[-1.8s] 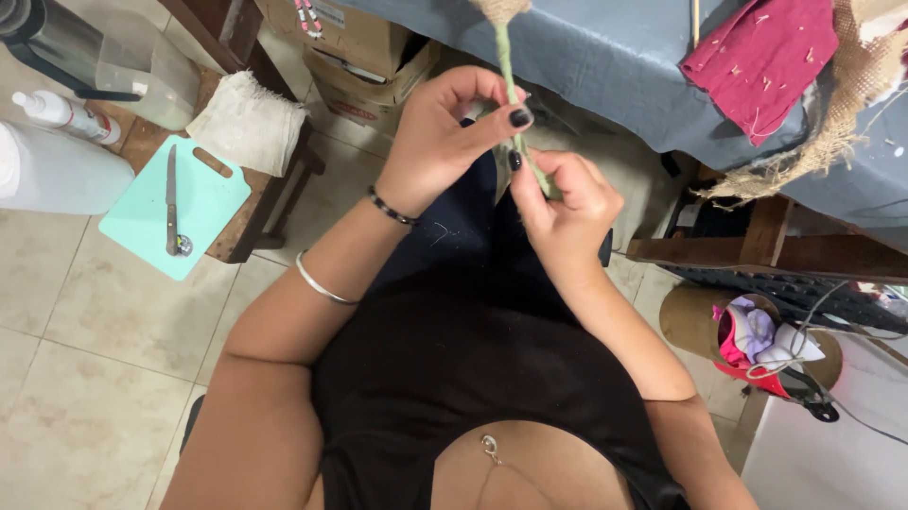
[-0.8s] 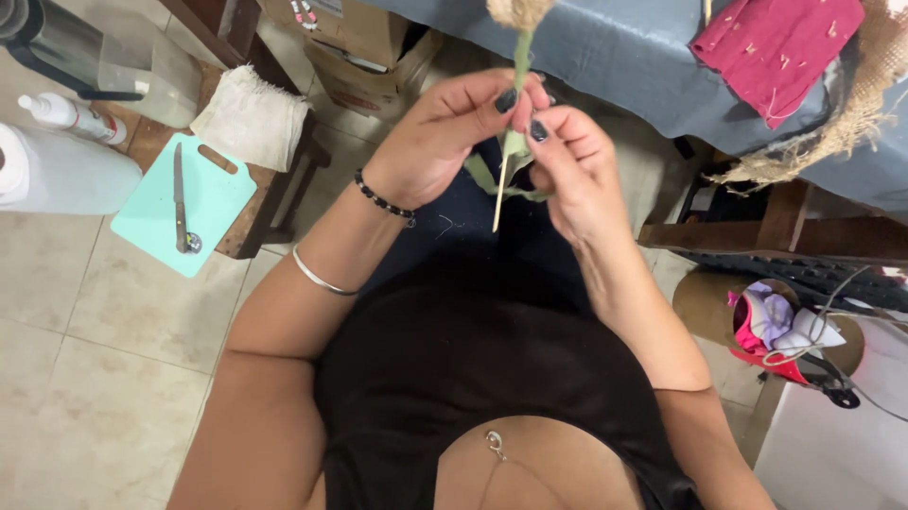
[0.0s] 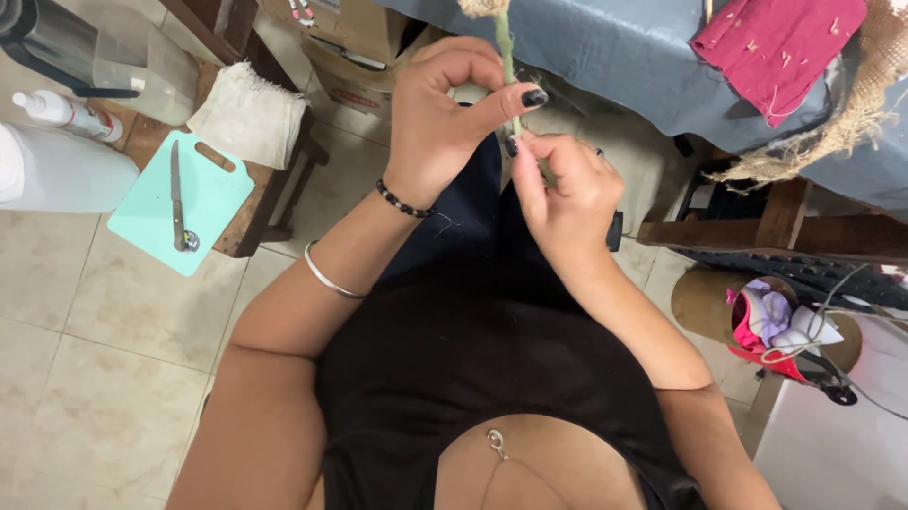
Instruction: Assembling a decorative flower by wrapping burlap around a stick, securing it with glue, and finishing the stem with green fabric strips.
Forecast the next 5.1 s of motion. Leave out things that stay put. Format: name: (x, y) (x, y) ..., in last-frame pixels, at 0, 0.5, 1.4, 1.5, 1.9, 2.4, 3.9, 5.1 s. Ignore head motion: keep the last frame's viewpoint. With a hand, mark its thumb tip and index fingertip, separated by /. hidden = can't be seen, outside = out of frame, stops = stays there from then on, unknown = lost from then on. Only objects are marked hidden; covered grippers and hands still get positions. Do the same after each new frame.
burlap flower on a green-wrapped stick: (508, 71) (515, 80) (529, 75) (529, 69) (508, 57) (524, 49) (504, 55) (526, 61)
narrow green fabric strip: (539, 167) (549, 173) (549, 182) (549, 181) (539, 177) (546, 173) (524, 222) (530, 236)
left hand: (536, 88)/(504, 107) (512, 119)/(528, 112) (510, 131)/(534, 115) (513, 134)/(537, 118) (514, 113)/(515, 108) (515, 123)/(530, 88) (515, 125)/(531, 85) (516, 122)/(525, 140)
right hand: (521, 143)/(524, 158) (510, 154)/(516, 154) (522, 150)/(520, 144) (522, 152)/(520, 148) (503, 159)/(529, 168) (517, 155)/(520, 156) (523, 154)/(519, 145) (521, 153)/(509, 169)

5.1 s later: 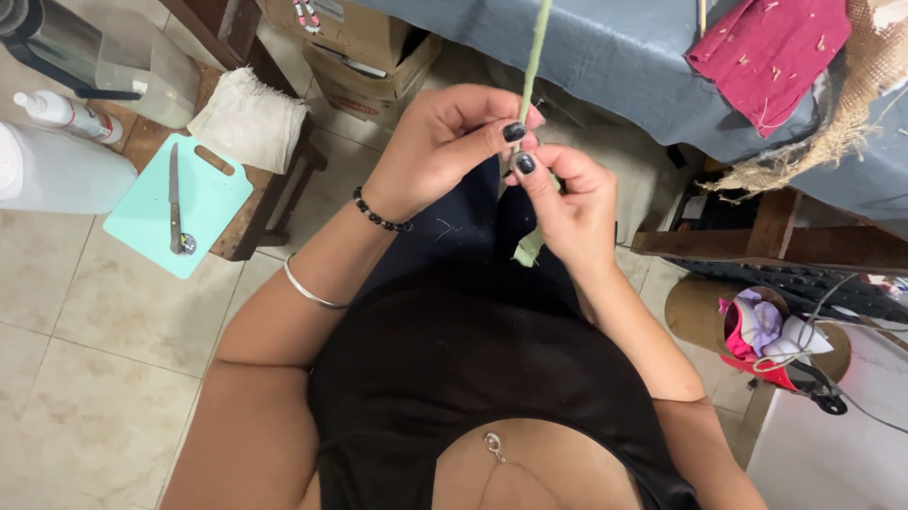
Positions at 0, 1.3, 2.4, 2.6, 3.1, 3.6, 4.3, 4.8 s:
burlap flower on a green-wrapped stick: (532, 68) (486, 69) (531, 89) (545, 45) (703, 6) outside outside outside
narrow green fabric strip: (532, 238) (547, 192) (580, 184) (619, 204) (717, 178) (708, 82) outside outside
metal scissors: hidden hidden hidden outside outside (869, 126) (685, 34) (687, 39)
left hand: (522, 125)/(529, 144) (515, 127)/(524, 124) (531, 159)/(535, 159) (556, 184)/(567, 180) (693, 114)/(690, 124) outside outside outside
right hand: (525, 157)/(512, 172) (515, 167)/(515, 160) (603, 181)/(611, 179) (722, 206)/(723, 205) outside outside/(878, 291) (664, 126)/(650, 135) (645, 135)/(674, 144)

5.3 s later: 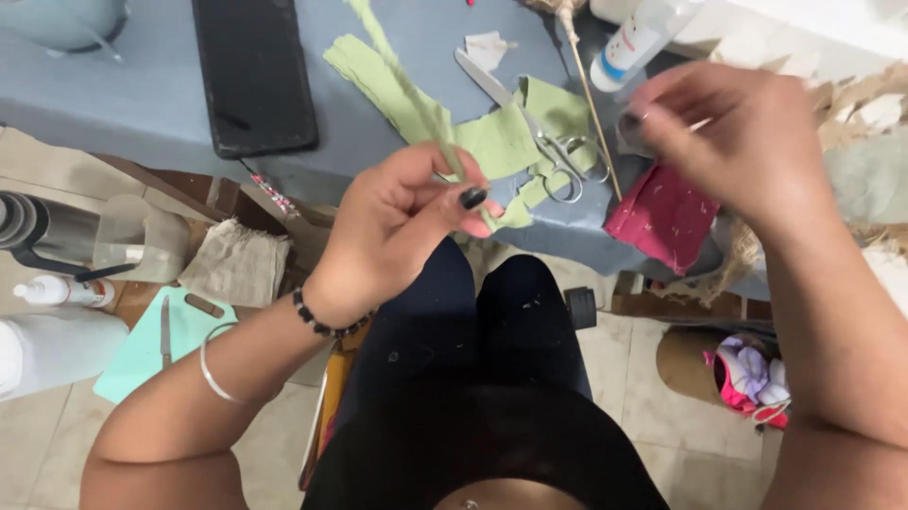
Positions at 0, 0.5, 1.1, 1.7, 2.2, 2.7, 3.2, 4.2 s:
burlap flower on a green-wrapped stick: (411, 99) (369, 103) (397, 180) (405, 198) (424, 220) (419, 233) (422, 243) (423, 239)
narrow green fabric strip: (508, 218) (504, 249) (492, 266) (495, 285) (500, 331) (487, 325) (481, 329) (484, 316)
clear glue bottle with white nozzle: (638, 40) (668, 34) (509, 339) (542, 343) (511, 385) (588, 364) (584, 359) (589, 357)
left hand: (473, 195)/(481, 191) (460, 221)/(474, 227) (454, 253)/(461, 250) (454, 263)/(469, 257) (457, 295)/(477, 286) (445, 289)/(451, 299) (442, 305)/(462, 307) (448, 290)/(468, 285)
right hand: (630, 119)/(643, 84) (653, 47)/(700, 1) (565, 294)/(601, 220) (577, 296)/(641, 251) (621, 273)/(640, 293) (622, 359)/(648, 277) (641, 344)/(648, 277) (624, 325)/(675, 276)

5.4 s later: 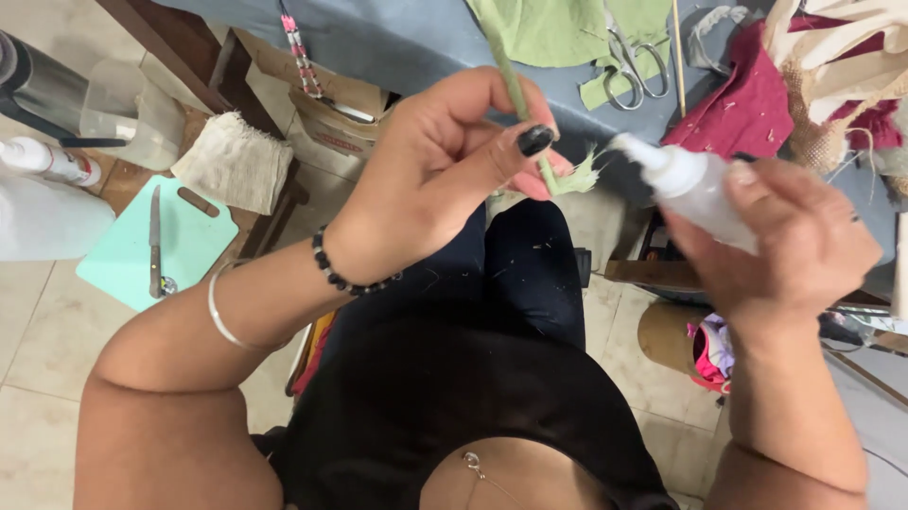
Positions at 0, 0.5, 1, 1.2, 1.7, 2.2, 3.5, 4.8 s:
burlap flower on a green-wrapped stick: (508, 71) (544, 65) (477, 29) (509, 68) (542, 84) (565, 92) (606, 104) (583, 95)
narrow green fabric strip: (577, 178) (624, 195) (590, 167) (609, 173) (645, 202) (651, 223) hidden hidden
left hand: (535, 140)/(544, 137) (578, 164)/(582, 174) (540, 146)/(544, 153) (560, 166)/(576, 150) (633, 190)/(630, 186) (653, 203)/(632, 191) (639, 171)/(579, 190) (616, 150)/(579, 166)

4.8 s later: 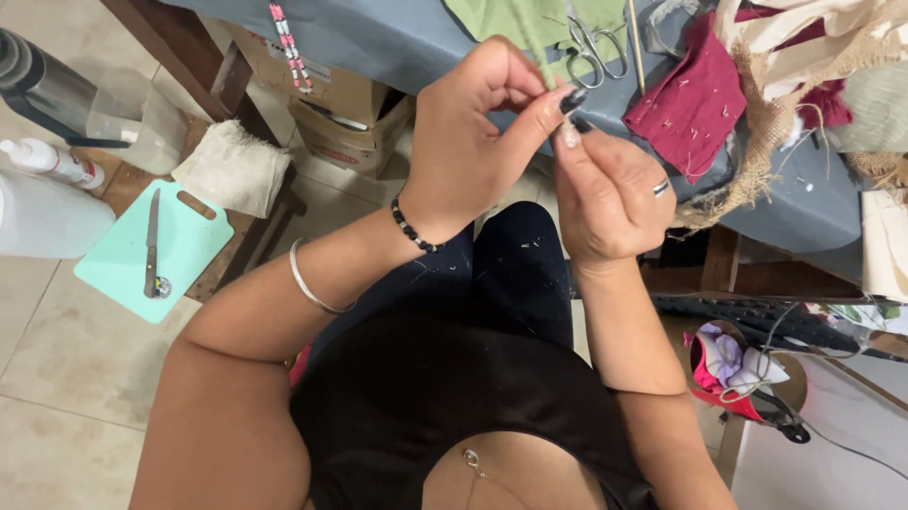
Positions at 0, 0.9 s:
right hand: (561, 132)/(564, 143) (567, 109)/(581, 121)

